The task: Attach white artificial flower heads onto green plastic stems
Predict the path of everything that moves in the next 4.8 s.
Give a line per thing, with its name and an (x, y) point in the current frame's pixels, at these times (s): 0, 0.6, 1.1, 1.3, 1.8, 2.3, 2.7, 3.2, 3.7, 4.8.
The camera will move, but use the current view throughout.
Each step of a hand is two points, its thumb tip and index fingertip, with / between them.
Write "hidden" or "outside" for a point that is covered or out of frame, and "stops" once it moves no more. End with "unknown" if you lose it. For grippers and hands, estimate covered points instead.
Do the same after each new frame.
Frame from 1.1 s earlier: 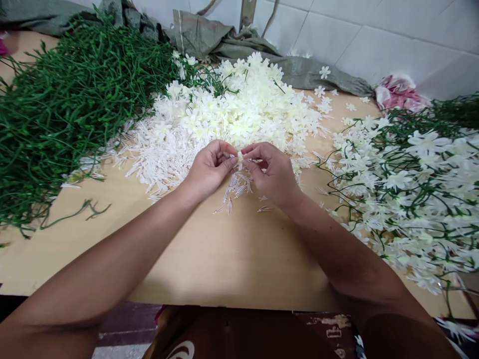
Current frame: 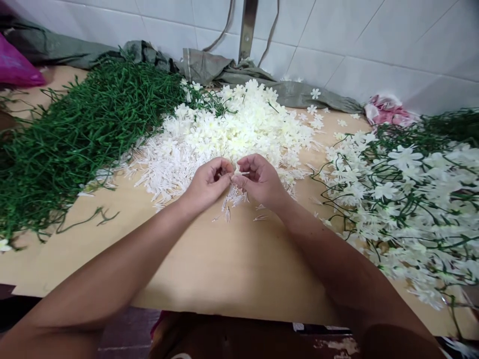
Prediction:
small white flower head: (237, 172) (247, 171) (248, 165) (250, 164) (242, 168) (250, 168) (252, 167) (238, 170) (246, 162) (247, 165)
green plastic stem: hidden hidden hidden hidden hidden hidden hidden (248, 142) (249, 161) (231, 174)
left hand: (235, 177)/(232, 175) (211, 150)/(210, 144) (195, 134)/(199, 134) (204, 138)/(204, 137) (225, 168)/(227, 169) (124, 129)/(131, 132) (73, 49)/(68, 54) (234, 166)/(232, 153) (232, 159)/(230, 160) (236, 172)/(236, 183)
right hand: (228, 184)/(240, 169) (234, 173)/(247, 172) (240, 168)/(248, 164) (241, 168)/(247, 163) (237, 172)/(245, 167) (237, 174)/(246, 168) (239, 170)/(248, 165) (234, 177)/(240, 172) (241, 165)/(248, 163) (238, 169)/(248, 168)

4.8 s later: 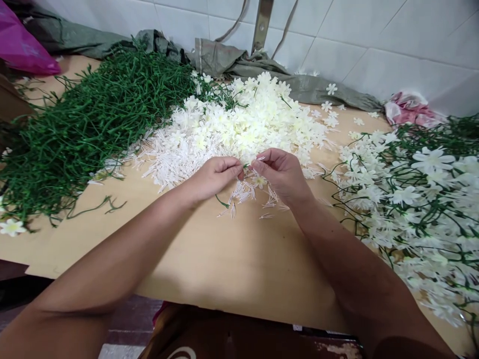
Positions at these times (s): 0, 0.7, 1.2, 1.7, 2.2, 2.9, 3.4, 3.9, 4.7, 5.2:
small white flower head: (256, 161) (257, 160) (253, 163) (252, 168) (251, 176) (247, 167) (247, 171) (248, 172) (245, 173) (250, 167)
green plastic stem: (238, 170) (239, 169) (235, 171) (234, 176) (233, 183) (232, 178) (233, 181) (233, 181) (232, 185) (234, 181)
left hand: (243, 167)/(243, 179) (247, 166)/(240, 179) (252, 161)/(236, 175) (255, 165)/(238, 179) (258, 174)/(244, 185) (255, 162)/(237, 175) (256, 167)/(238, 180) (258, 166)/(236, 179) (248, 170)/(240, 180) (254, 160)/(239, 176)
right hand: (246, 164)/(256, 164) (253, 161)/(259, 163) (243, 169)/(256, 167) (243, 181)/(257, 172) (244, 186)/(258, 178) (244, 175)/(252, 173) (242, 179)/(255, 174) (245, 178)/(256, 178) (239, 179)/(253, 178) (244, 176)/(253, 170)

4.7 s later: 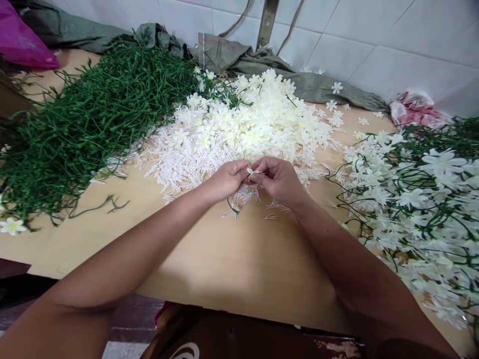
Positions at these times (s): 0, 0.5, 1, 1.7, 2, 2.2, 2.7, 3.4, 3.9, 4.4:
green plastic stem: (237, 184) (240, 180) (239, 181) (240, 182) (238, 182) (238, 182) (237, 186) (207, 138) (213, 133) (228, 147)
left hand: (253, 170)/(245, 180) (261, 160)/(244, 176) (262, 165)/(245, 178) (267, 166)/(246, 181) (267, 168)/(247, 182) (266, 166)/(246, 181) (254, 165)/(247, 177) (196, 107)/(203, 111) (219, 122)/(229, 114) (243, 157)/(243, 156)
right hand: (245, 179)/(258, 178) (250, 177)/(259, 170) (251, 175)/(260, 174) (258, 169)/(262, 170) (256, 175)/(261, 174) (252, 175)/(258, 175) (245, 169)/(256, 171) (233, 207)/(236, 193) (249, 172)/(249, 176) (258, 167)/(259, 169)

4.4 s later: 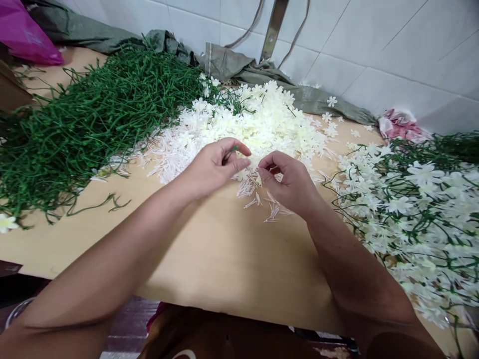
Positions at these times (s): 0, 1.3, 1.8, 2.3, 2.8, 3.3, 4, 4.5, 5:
green plastic stem: (234, 151) (232, 154) (224, 147) (226, 149) (226, 149) (227, 150) (224, 149) stops
small white flower head: hidden (255, 148) (244, 151) stops
left hand: (248, 161)/(247, 160) (239, 154)/(248, 156) (246, 150)/(236, 158) (242, 151)/(238, 156) (242, 153)/(233, 163) (239, 153)/(239, 158) (242, 156)/(240, 155) (243, 153)/(238, 151) (240, 156)/(237, 155)
right hand: (261, 171)/(262, 173) (259, 144)/(261, 149) (248, 157)/(252, 162) (251, 156)/(251, 160) (250, 157)/(250, 161) (248, 156)/(248, 160) (246, 158)/(247, 165) (244, 153)/(250, 155) (237, 158)/(245, 149)

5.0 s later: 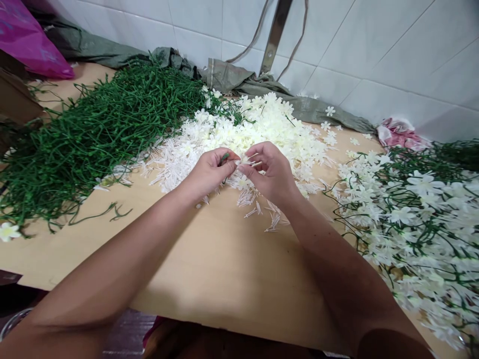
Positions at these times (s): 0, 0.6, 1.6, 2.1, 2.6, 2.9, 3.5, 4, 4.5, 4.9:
green plastic stem: (224, 158) (227, 160) (220, 146) (240, 168) (240, 169) (240, 171) (239, 169) (239, 170) (242, 166) (242, 166)
small white flower head: (242, 162) (242, 165) (257, 162) (253, 161) (246, 167) (245, 169) (243, 168) (242, 168) (248, 163) (247, 164)
left hand: (240, 166)/(238, 165) (239, 166)/(237, 168) (226, 132)/(240, 148) (243, 171)/(243, 182) (237, 174)/(227, 188) (236, 177)/(225, 189) (242, 168)/(227, 181) (249, 170)/(228, 183) (245, 164)/(236, 181) (241, 165)/(236, 173)
right hand: (237, 169)/(245, 159) (241, 167)/(246, 172) (255, 167)/(259, 175) (247, 162)/(259, 174) (245, 165)/(257, 176) (245, 168)/(257, 177) (242, 166)/(256, 176) (234, 170)/(250, 179) (248, 159)/(252, 173) (247, 159)/(251, 172)

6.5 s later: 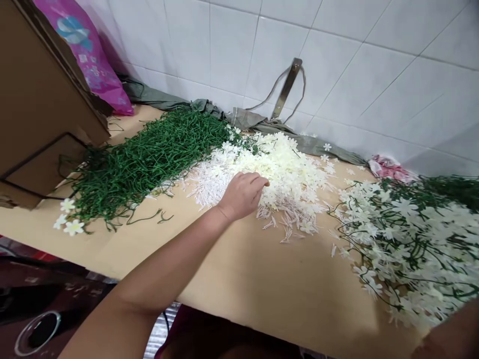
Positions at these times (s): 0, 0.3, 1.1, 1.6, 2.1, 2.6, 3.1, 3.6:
green plastic stem: hidden hidden (242, 169) (253, 164) (263, 171) (247, 168) (236, 187) (235, 185)
green plastic stem: hidden hidden (259, 165) (263, 179) (272, 178) (274, 176) (256, 181) (247, 185)
left hand: (261, 186)/(266, 187) (255, 187)/(261, 187) (251, 162)/(260, 170) (253, 169)/(254, 166) (269, 182)/(260, 180) (248, 160)/(250, 167) (245, 170)/(245, 173) (236, 164)/(232, 167)

